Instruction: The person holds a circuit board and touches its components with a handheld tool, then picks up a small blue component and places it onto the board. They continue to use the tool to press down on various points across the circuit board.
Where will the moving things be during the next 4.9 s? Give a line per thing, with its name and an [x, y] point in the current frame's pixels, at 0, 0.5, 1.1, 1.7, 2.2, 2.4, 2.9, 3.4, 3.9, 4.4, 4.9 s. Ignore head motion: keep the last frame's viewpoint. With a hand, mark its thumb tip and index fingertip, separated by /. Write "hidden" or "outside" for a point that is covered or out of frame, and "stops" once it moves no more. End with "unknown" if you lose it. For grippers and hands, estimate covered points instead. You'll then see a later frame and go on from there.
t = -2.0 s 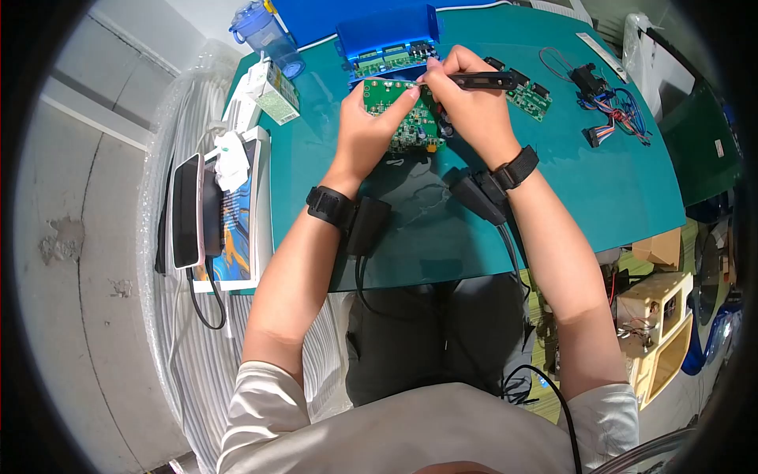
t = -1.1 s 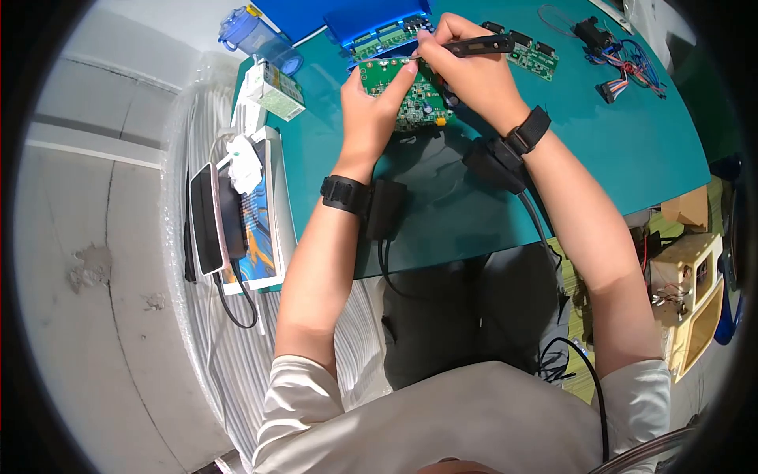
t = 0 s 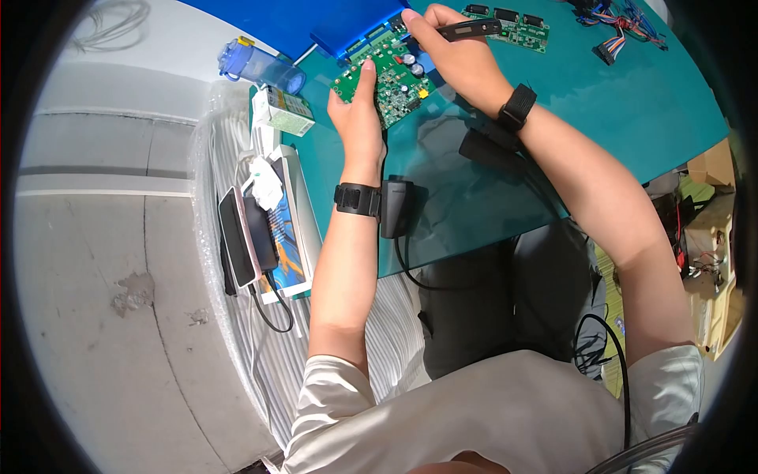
green circuit board with capacitors: [383, 83] [374, 80] stops
black handheld tool: [465, 30] [446, 37] [445, 36] [452, 30] [443, 40] [439, 43] [440, 40] [439, 36] [438, 39] [433, 47] [429, 51]
left hand: [368, 64]/[365, 63] [353, 64]/[352, 67] [351, 66]/[351, 67] [342, 67]/[346, 68] [341, 67]/[340, 66] [344, 67]/[342, 65] [342, 67]/[343, 68] [343, 68]/[344, 68] [338, 71]/[343, 71] [340, 72]/[346, 68] [347, 66]/[345, 68]
right hand: [405, 24]/[421, 41] [409, 50]/[430, 61] [408, 55]/[425, 62] [408, 47]/[426, 63] [399, 48]/[430, 62] [396, 52]/[426, 66] [391, 48]/[429, 69] [393, 36]/[431, 67] [391, 40]/[426, 64] [385, 55]/[419, 67] [392, 52]/[419, 69]

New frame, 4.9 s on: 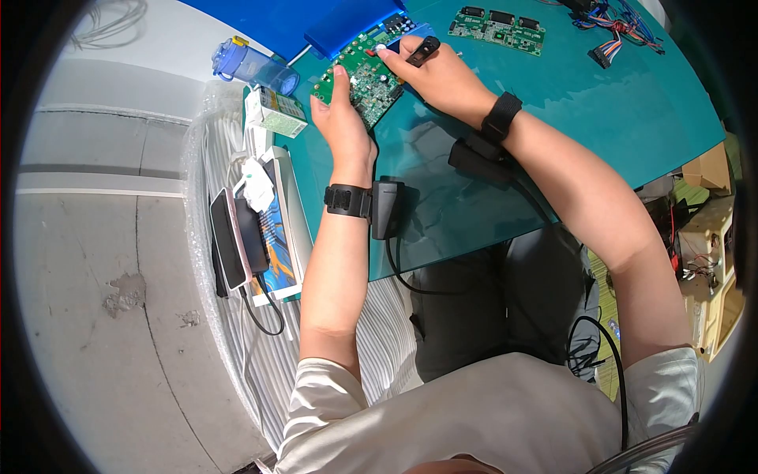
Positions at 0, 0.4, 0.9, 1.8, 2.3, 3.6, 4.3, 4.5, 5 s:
black handheld tool: [422, 52] [420, 53] [421, 49] [421, 50] [449, 32] [436, 40] [429, 45] stops
left hand: [339, 67]/[337, 69] [349, 67]/[347, 68] [353, 66]/[353, 65] [346, 68]/[349, 68] [328, 72]/[335, 71] [317, 81]/[332, 71] [327, 73]/[334, 72] [335, 70]/[336, 72] [334, 69]/[337, 72]
right hand: [384, 54]/[411, 71] [384, 60]/[408, 75] [386, 62]/[406, 74] [387, 64]/[410, 76] [403, 25]/[421, 54] [395, 47]/[412, 58] stops

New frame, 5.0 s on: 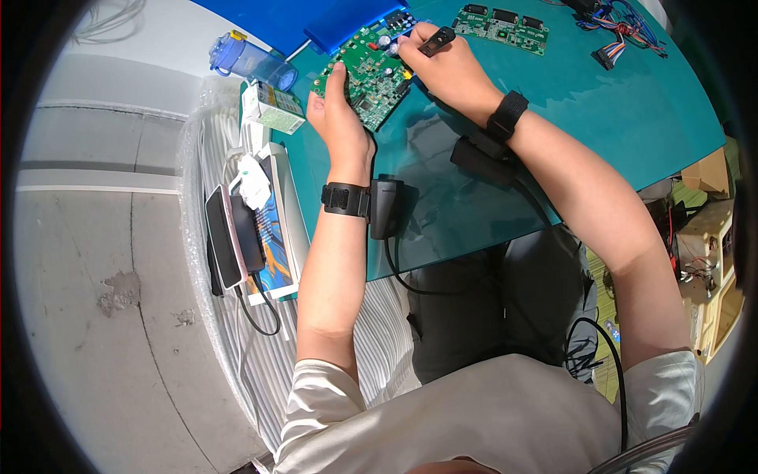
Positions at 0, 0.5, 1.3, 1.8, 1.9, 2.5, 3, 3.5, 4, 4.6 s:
left hand: [336, 66]/[339, 69] [337, 67]/[339, 70] [338, 67]/[339, 69] [335, 69]/[340, 69] [334, 70]/[340, 71] [333, 70]/[343, 71] [374, 67]/[362, 56] stops

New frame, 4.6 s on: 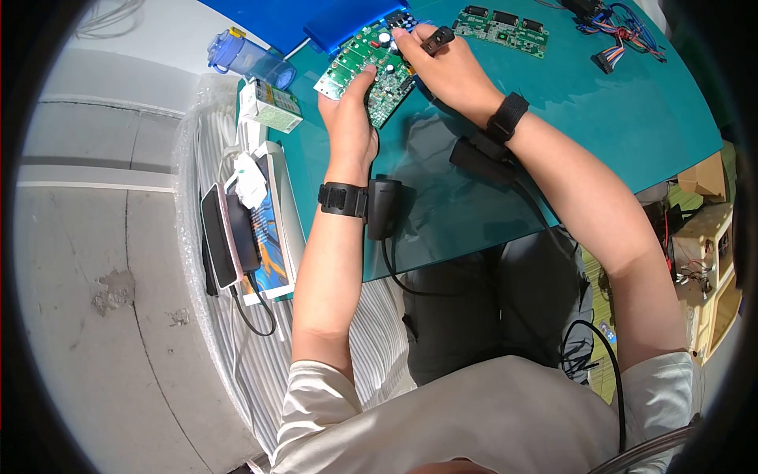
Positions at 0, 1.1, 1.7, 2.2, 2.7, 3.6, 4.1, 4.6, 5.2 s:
black handheld tool: [436, 41] [439, 43] [438, 43] [441, 38] [452, 32] stops
right hand: [397, 35]/[421, 65] [399, 34]/[419, 59] [394, 37]/[425, 59] [396, 29]/[421, 58] [409, 17]/[418, 48] [403, 26]/[417, 47] [404, 31]/[419, 51] stops

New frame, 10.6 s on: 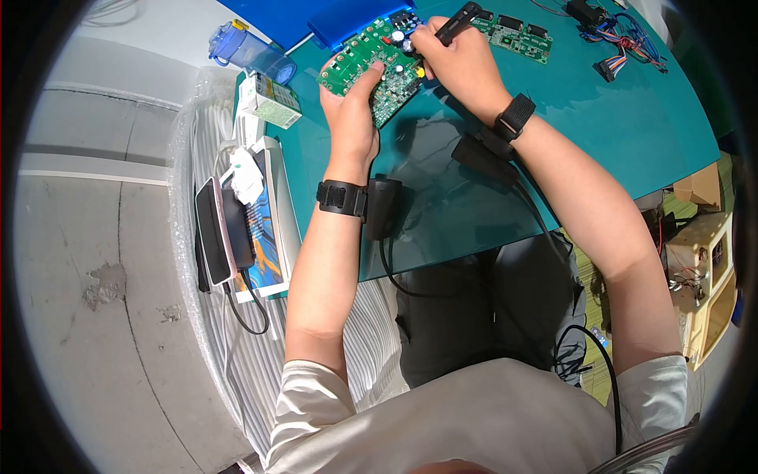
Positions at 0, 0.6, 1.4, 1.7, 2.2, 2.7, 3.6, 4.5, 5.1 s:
left hand: [377, 64]/[367, 53] [381, 64]/[363, 54] [379, 67]/[365, 53] [377, 67]/[365, 55] [374, 68]/[377, 62] stops
right hand: [413, 36]/[423, 55] [415, 38]/[425, 53] [422, 32]/[426, 52] [428, 20]/[428, 43] [421, 24]/[427, 49] stops

